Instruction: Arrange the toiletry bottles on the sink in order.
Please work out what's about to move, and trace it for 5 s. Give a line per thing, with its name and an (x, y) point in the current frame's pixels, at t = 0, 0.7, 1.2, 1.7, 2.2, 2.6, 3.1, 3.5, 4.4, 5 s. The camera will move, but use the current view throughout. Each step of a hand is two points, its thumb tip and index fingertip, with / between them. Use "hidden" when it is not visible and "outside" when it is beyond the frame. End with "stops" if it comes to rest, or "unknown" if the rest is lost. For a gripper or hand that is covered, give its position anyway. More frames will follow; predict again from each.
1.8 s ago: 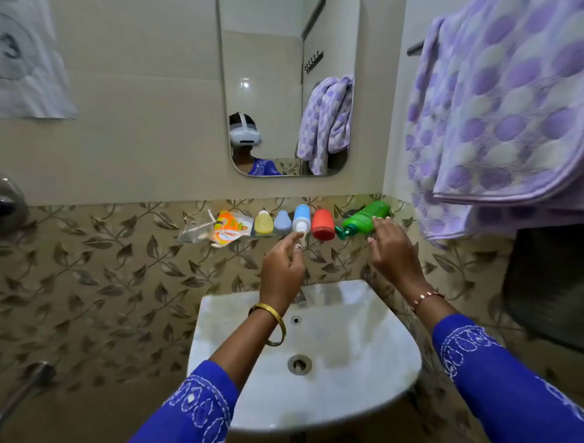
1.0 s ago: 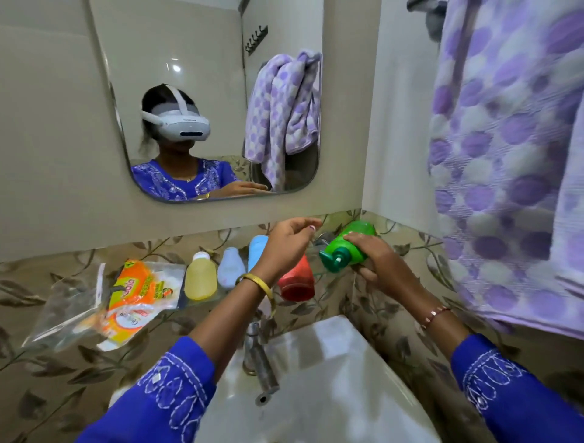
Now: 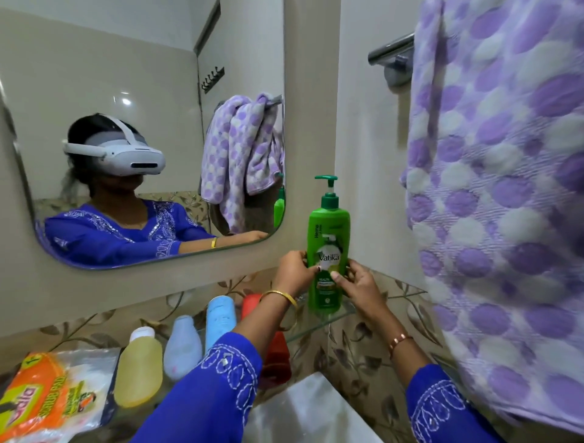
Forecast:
red bottle: (274, 352) (274, 352) (274, 352) (281, 328) (279, 272) (282, 269) (288, 265) stops
blue bottle with white pump: (220, 322) (220, 322) (220, 322) (220, 322) (220, 322) (220, 322) (220, 322) (220, 322) (247, 300) (256, 282)
left hand: (321, 266)/(317, 263) (312, 260)/(307, 256) (268, 270)/(277, 261) (258, 294)/(274, 286) (278, 281)/(274, 259) (282, 288)/(277, 275) (288, 285)/(280, 272) (266, 270)/(267, 258) (231, 297)/(241, 272) (255, 317)/(248, 292)
right hand: (331, 274)/(332, 259) (332, 266)/(341, 253) (298, 343)/(282, 304) (272, 339)/(272, 304) (279, 262)/(285, 245) (286, 295)/(290, 278) (293, 293)/(301, 281) (286, 325)/(289, 302) (235, 291)/(247, 277) (258, 314)/(264, 284)

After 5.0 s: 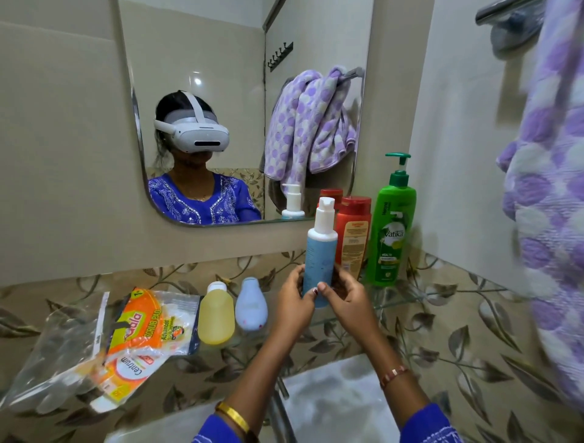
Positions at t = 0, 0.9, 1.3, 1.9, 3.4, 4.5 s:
small pale blue bottle: (251, 305) (251, 305) (251, 305) (251, 305) (286, 269) (281, 274)
left hand: (316, 288)/(310, 264) (305, 290)/(298, 256) (292, 299)/(295, 267) (230, 301)/(247, 283) (282, 293)/(280, 267) (192, 313)/(204, 287)
right hand: (319, 286)/(325, 259) (315, 287)/(325, 272) (313, 312)/(322, 292) (244, 338)/(241, 301) (290, 292)/(295, 277) (223, 348)/(211, 311)

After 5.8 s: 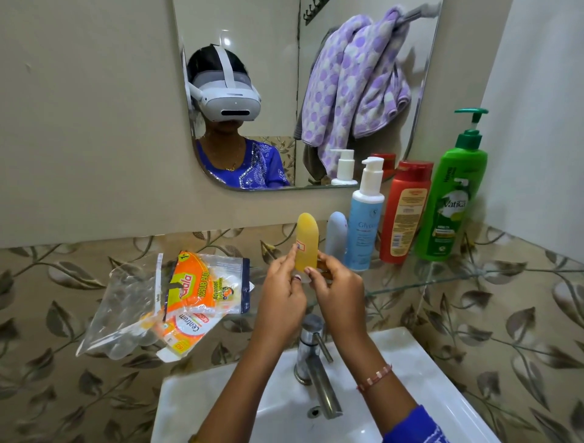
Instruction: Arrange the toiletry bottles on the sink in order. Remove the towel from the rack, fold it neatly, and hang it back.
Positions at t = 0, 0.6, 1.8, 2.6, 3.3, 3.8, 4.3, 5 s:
left hand: (296, 272)/(297, 237) (296, 271)/(294, 242) (361, 273)/(384, 255) unknown
right hand: (309, 265)/(314, 247) (312, 268)/(319, 253) (430, 276)/(428, 256) unknown

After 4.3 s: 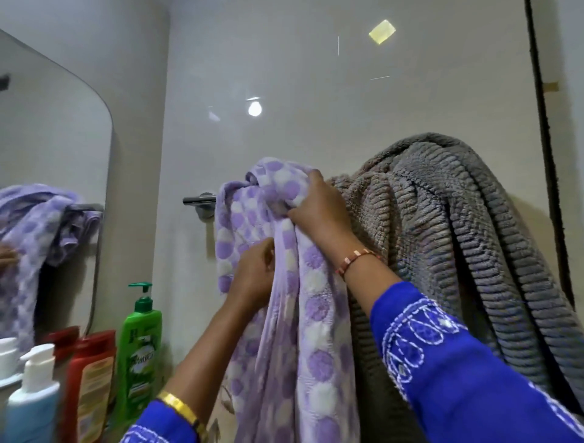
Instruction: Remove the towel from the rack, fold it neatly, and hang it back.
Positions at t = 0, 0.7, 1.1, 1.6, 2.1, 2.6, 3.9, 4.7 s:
purple polka-dot towel: (290, 306) (332, 332) outside outside outside outside outside outside
right hand: (278, 200)/(303, 172) (324, 367)/(332, 320) (392, 361)/(400, 361) outside outside outside outside outside

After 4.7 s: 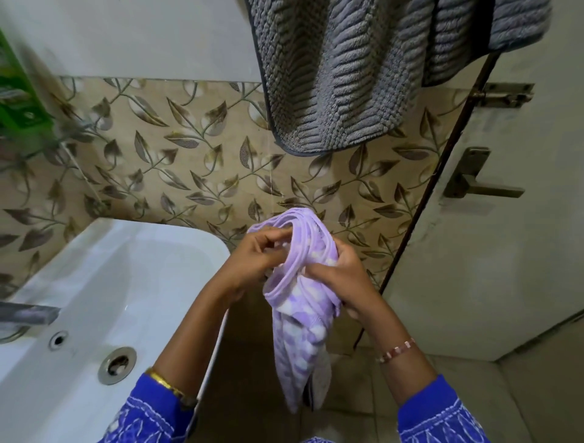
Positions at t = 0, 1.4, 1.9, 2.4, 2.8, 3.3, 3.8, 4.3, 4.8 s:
purple polka-dot towel: (301, 297) (311, 319) (297, 347) (286, 340) (301, 325) (294, 301) (338, 275) (328, 291) (316, 300)
left hand: (290, 251)/(305, 224) (227, 251)/(241, 248) (287, 262)/(305, 257) (304, 284)/(304, 252) (288, 246)/(300, 231) (218, 215)/(223, 210) (230, 251)/(235, 256) (240, 221)/(253, 219) (236, 215)/(255, 210)
right hand: (298, 268)/(303, 243) (393, 265)/(380, 260) (293, 269)/(296, 271) (304, 273)/(282, 263) (300, 258)/(286, 245) (384, 238)/(386, 221) (385, 208)/(390, 197) (407, 194)/(411, 190) (416, 210)/(394, 201)

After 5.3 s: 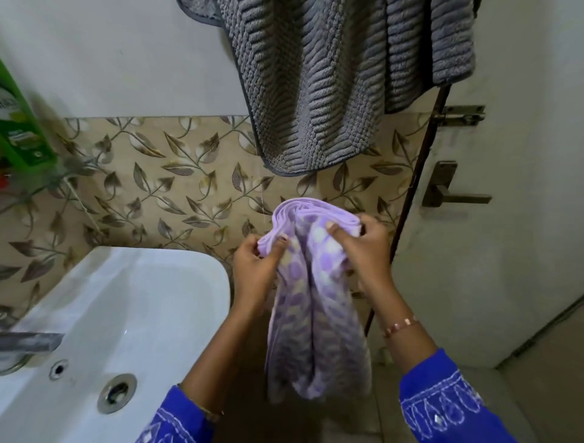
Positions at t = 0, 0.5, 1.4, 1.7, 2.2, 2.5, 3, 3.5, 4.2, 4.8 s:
purple polka-dot towel: (315, 297) (289, 319) (319, 255) (315, 307) (299, 324) (302, 303) (305, 251) (301, 266) (301, 251) (247, 189)
left hand: (284, 236)/(278, 244) (303, 241)/(294, 226) (216, 246)/(224, 233) (235, 248)/(244, 238) (240, 243)/(252, 242) (285, 270)/(276, 259) (307, 278)/(299, 268) (286, 274)/(275, 267) (285, 274)/(281, 246) (241, 166)/(233, 149)
right hand: (326, 223)/(335, 227) (308, 221)/(300, 222) (302, 160)/(350, 156) (297, 223)/(314, 217) (282, 250)/(301, 245) (291, 205)/(311, 201) (310, 150)/(342, 157) (314, 149)/(345, 158) (285, 134)/(317, 135) outside

